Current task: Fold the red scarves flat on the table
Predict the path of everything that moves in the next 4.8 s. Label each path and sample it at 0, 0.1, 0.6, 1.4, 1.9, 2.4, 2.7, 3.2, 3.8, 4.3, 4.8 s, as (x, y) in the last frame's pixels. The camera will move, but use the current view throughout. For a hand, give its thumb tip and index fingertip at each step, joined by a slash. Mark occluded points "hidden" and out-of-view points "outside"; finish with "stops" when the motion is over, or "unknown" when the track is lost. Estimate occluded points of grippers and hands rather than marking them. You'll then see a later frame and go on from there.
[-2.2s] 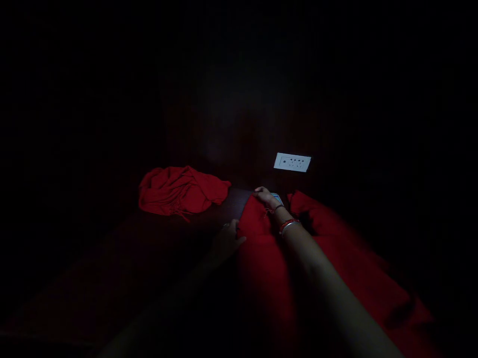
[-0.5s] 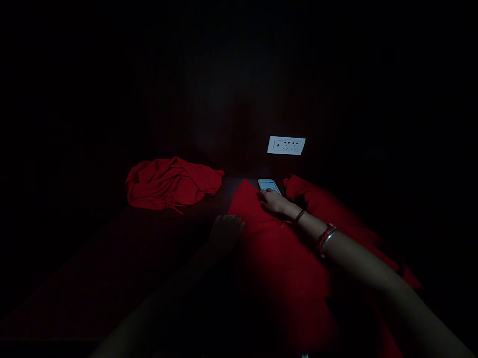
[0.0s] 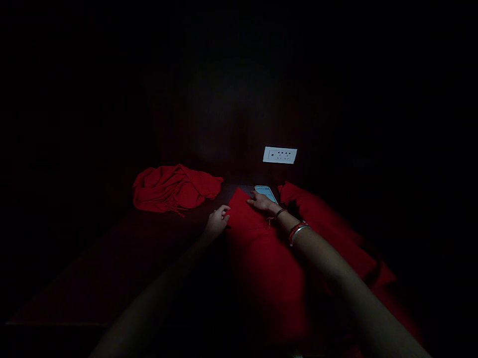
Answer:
red fringed scarf: (258, 241) (256, 239) (255, 239) (258, 239) (258, 245) (260, 246) (262, 247) (266, 247) (267, 248) (269, 251) (262, 242)
left hand: (227, 216)/(230, 210) (227, 217)/(231, 210) (225, 216)/(229, 214) (231, 215)/(231, 214) (233, 220)/(232, 218) (247, 236)/(245, 220) (243, 233)/(242, 219) (246, 238)/(246, 223) (244, 238)/(243, 222) (243, 237)/(243, 221) (234, 224)/(234, 224)
right hand: (248, 200)/(250, 193) (243, 196)/(244, 192) (238, 192)/(240, 188) (237, 208)/(235, 197) (242, 221)/(242, 208) (257, 233)/(256, 219) (274, 229)/(271, 217) (309, 242)/(296, 221) (315, 207)/(315, 208) (294, 236)/(290, 213) (293, 214)/(291, 214)

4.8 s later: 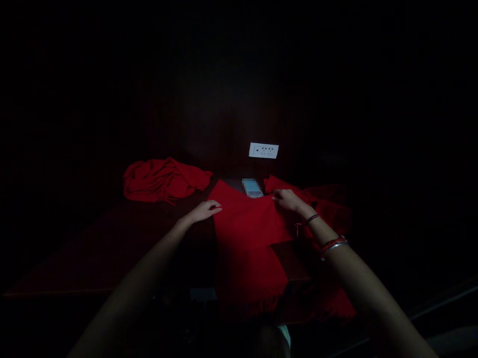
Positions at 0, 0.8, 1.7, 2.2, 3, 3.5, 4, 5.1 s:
left hand: (222, 209)/(221, 210) (210, 229)/(216, 209) (223, 221)/(228, 213) (212, 222)/(221, 223) (215, 225)/(218, 220) (219, 218)/(228, 218) (216, 218)/(220, 220) (222, 229)/(219, 213)
right hand: (273, 199)/(272, 200) (231, 222)/(232, 205) (237, 224)/(238, 210) (236, 224)/(233, 207) (250, 238)/(246, 226) (253, 231)/(252, 228) (243, 240)/(236, 228) (238, 225)/(238, 209)

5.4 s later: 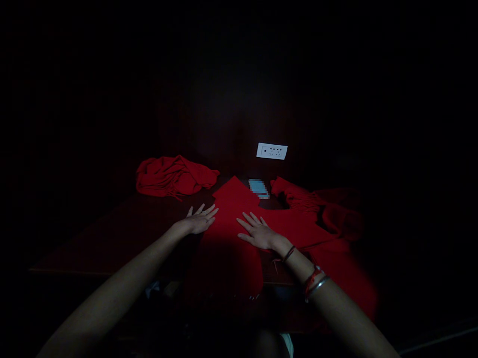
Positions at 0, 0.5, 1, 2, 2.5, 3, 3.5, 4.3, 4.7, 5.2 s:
red fringed scarf: (239, 225) (238, 224) (233, 223) (234, 224) (245, 222) stops
left hand: (216, 218)/(218, 209) (217, 212)/(214, 205) (208, 209)/(210, 205) (214, 222)/(212, 210) (233, 206)/(231, 196) (229, 213)/(230, 201) (232, 213)/(236, 199) (234, 221)/(238, 208) (235, 220)/(238, 207) (226, 205)/(226, 201)
right hand: (238, 236)/(237, 219) (259, 215)/(262, 203) (250, 200)/(251, 199) (233, 232)/(233, 217) (255, 208)/(256, 199) (283, 197)/(284, 196) (264, 218)/(266, 215) (270, 229)/(264, 227) (252, 237)/(249, 222) (254, 202)/(256, 199)

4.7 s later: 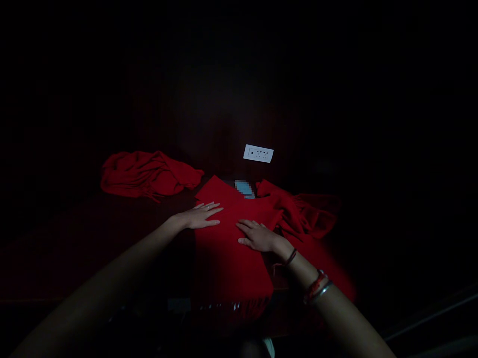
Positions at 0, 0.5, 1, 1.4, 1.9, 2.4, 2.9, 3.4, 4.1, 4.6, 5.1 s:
left hand: (220, 223)/(223, 209) (210, 207)/(211, 203) (207, 206)/(210, 201) (208, 204)/(214, 197) (218, 219)/(218, 205) (219, 231)/(221, 212) (211, 242)/(223, 234) (214, 241)/(221, 239) (205, 241)/(210, 243) (211, 247)/(211, 244) (216, 227)/(214, 211)
right hand: (238, 241)/(235, 226) (241, 204)/(243, 201) (247, 202)/(247, 201) (250, 201)/(248, 195) (236, 217)/(239, 207) (232, 218)/(233, 207) (238, 220)/(236, 216) (235, 241)/(234, 239) (241, 239)/(240, 241) (245, 240)/(239, 244) (237, 211)/(233, 210)

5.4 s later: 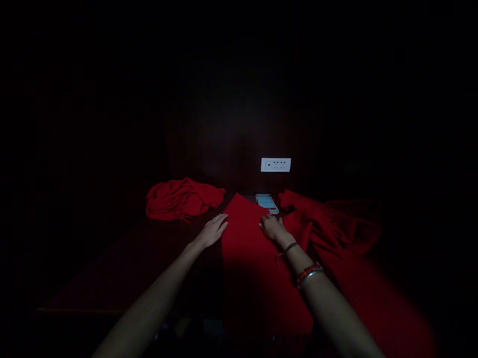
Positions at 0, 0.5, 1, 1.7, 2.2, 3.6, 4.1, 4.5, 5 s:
left hand: (228, 223)/(228, 216) (227, 222)/(227, 222) (239, 239)/(240, 224) (236, 226)/(238, 219) (243, 243)/(242, 224) (237, 254)/(232, 225) (226, 253)/(224, 224) (221, 254)/(220, 224) (222, 255)/(222, 225)
right hand: (259, 222)/(261, 220) (270, 213)/(270, 213) (250, 239)/(255, 223) (252, 230)/(260, 211) (252, 233)/(260, 219) (251, 240)/(250, 228) (319, 225)/(320, 213) (325, 197)/(324, 197) (330, 194)/(327, 192)

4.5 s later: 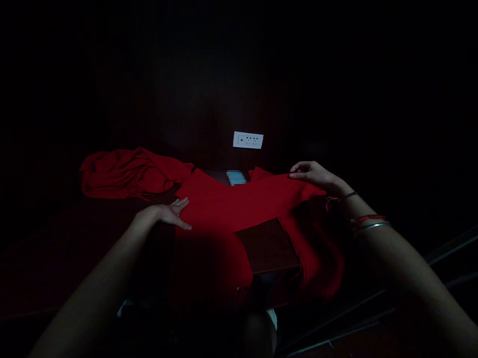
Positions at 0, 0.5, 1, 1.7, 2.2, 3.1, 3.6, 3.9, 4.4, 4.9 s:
red fringed scarf: (221, 215) (221, 218) (216, 216) (215, 216) (216, 216) (213, 217) stops
left hand: (190, 230)/(188, 201) (191, 231)/(190, 202) (193, 200)/(194, 194) (195, 204)/(195, 192) (197, 217)/(193, 200) (212, 227)/(208, 204) (206, 213)/(200, 196) unknown
right hand: (291, 173)/(290, 173) (295, 171)/(293, 169) (226, 200)/(229, 197) (231, 195)/(231, 190) (220, 217)/(221, 201) (217, 211)/(218, 200) (222, 210)/(224, 192) (220, 215)/(220, 203) (222, 215)/(217, 206) (224, 214)/(223, 203)

